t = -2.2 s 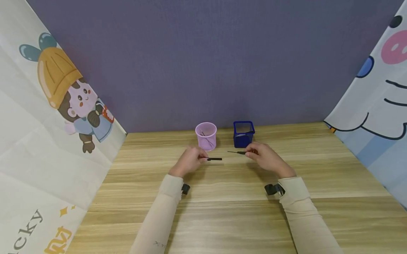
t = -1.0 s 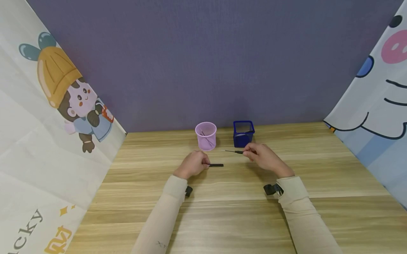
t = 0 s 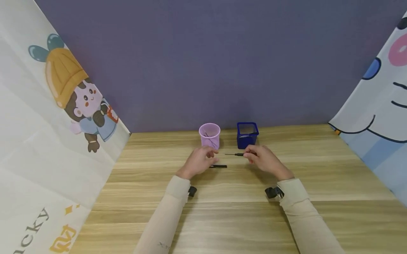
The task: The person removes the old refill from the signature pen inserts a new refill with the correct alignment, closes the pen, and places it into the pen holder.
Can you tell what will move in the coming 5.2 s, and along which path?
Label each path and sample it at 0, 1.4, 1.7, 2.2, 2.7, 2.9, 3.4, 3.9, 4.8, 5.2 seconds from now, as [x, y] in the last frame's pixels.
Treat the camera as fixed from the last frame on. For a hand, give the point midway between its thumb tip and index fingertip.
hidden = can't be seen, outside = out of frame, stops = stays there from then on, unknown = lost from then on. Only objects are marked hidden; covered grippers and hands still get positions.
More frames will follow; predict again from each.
thin pen refill: [230, 154] [226, 157] [227, 157] [226, 157] [225, 156] [225, 156] [225, 155] [224, 155] [222, 154] [220, 154]

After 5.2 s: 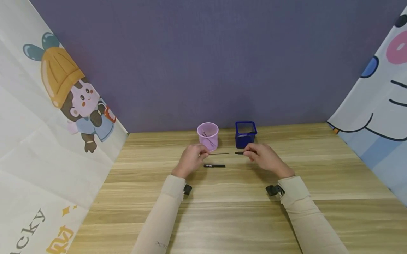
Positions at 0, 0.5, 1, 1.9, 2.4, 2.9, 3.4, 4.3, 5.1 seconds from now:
left hand: [211, 155] [208, 156] [206, 157] [204, 159] [203, 159] [203, 153] [201, 137] [202, 130] [201, 126]

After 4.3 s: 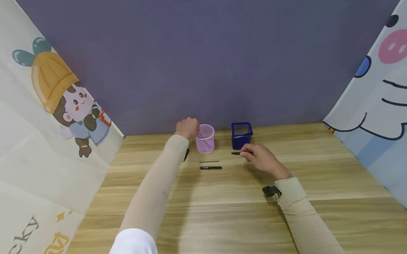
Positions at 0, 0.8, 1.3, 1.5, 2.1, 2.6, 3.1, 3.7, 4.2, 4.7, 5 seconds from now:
thin pen refill: [204, 140] [205, 137] [203, 129] [202, 133] [205, 145] [209, 152] [212, 152] [214, 153] [215, 154] stops
left hand: [198, 132] [197, 128] [195, 128] [194, 132] [196, 148] [200, 153] [203, 155] [205, 155] [206, 156] stops

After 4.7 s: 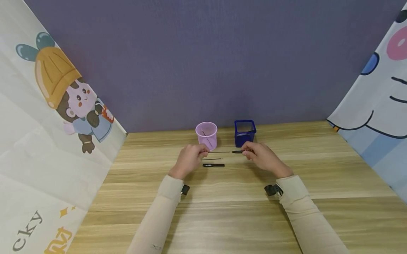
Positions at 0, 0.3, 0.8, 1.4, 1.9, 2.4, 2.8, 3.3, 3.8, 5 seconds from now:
left hand: [210, 154] [211, 154] [212, 155] [214, 156] [215, 157] [216, 158] [217, 158] [218, 159] [219, 159] [223, 160]

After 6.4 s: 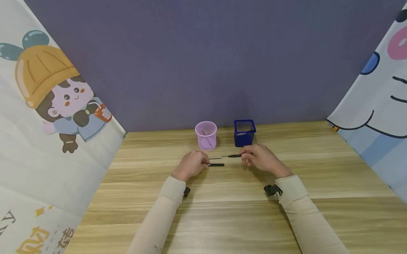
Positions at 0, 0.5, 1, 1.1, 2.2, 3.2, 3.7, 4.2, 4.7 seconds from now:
black pen barrel: [216, 164] [216, 165] [214, 163] [214, 161] [213, 151] [217, 152] [219, 152] stops
black pen grip section: [235, 156] [235, 155] [235, 155] [236, 155] [239, 149] [238, 150] stops
thin pen refill: [225, 156] [225, 156] [226, 156] [226, 155] [229, 149] [229, 150] [229, 151] hidden hidden
left hand: [210, 167] [210, 167] [209, 164] [208, 162] [207, 153] [211, 154] [213, 154] stops
right hand: [243, 157] [243, 156] [244, 156] [244, 156] [248, 150] [246, 150] stops

